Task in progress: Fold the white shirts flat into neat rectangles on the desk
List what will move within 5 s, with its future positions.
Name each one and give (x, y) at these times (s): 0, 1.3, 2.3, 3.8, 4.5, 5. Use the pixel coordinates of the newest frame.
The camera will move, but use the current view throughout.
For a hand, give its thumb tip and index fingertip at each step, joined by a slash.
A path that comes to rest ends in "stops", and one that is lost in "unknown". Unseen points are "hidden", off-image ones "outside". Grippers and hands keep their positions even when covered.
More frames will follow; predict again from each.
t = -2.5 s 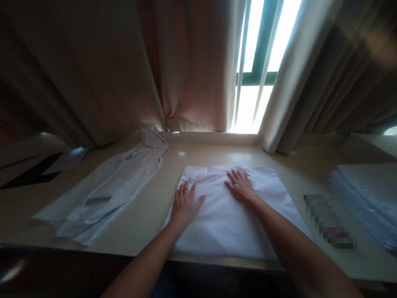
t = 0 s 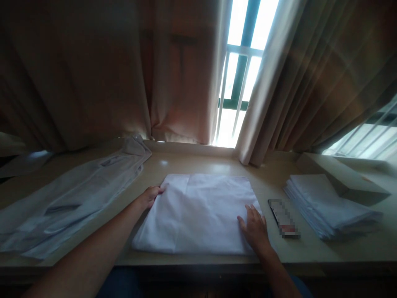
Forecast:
white shirt: (203, 214) (205, 238) stops
left hand: (171, 188)/(169, 189) (166, 244)/(160, 222) (176, 218)/(171, 203) (159, 262)/(170, 236) (126, 271)/(156, 247) (125, 266)/(151, 245)
right hand: (242, 217)/(247, 207) (238, 232)/(242, 216) (239, 234)/(242, 217) (265, 273)/(255, 243) (268, 266)/(253, 252) (269, 271)/(254, 259)

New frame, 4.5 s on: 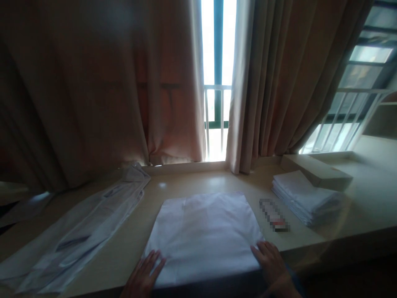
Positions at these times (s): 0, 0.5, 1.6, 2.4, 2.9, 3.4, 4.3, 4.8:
white shirt: (205, 238) (205, 238) (203, 246) (195, 213) (204, 210) (204, 211) (202, 226) (201, 226)
left hand: (141, 287)/(165, 260) (140, 283)/(161, 260) (133, 280)/(149, 269) unknown
right hand: (264, 257)/(251, 248) (264, 259)/(252, 253) (267, 257)/(254, 253) (254, 172)/(253, 174) (233, 182)/(237, 183) (242, 215)/(246, 203) (255, 223)/(256, 219) unknown

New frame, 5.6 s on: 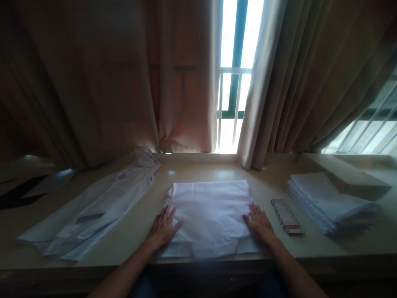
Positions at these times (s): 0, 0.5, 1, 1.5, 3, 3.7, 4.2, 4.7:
left hand: (182, 220)/(176, 207) (180, 222)/(175, 208) (188, 241)/(185, 228) (191, 250)/(193, 248) (197, 250)/(200, 237) (203, 248)/(197, 225) (180, 223)/(178, 210) (177, 223)/(174, 210)

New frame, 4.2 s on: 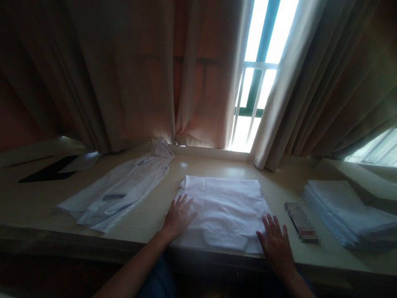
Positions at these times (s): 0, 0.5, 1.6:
left hand: (195, 213)/(193, 201) (191, 213)/(188, 200) (192, 183)/(193, 182)
right hand: (258, 235)/(263, 219) (256, 236)/(258, 222) (248, 186)/(250, 182)

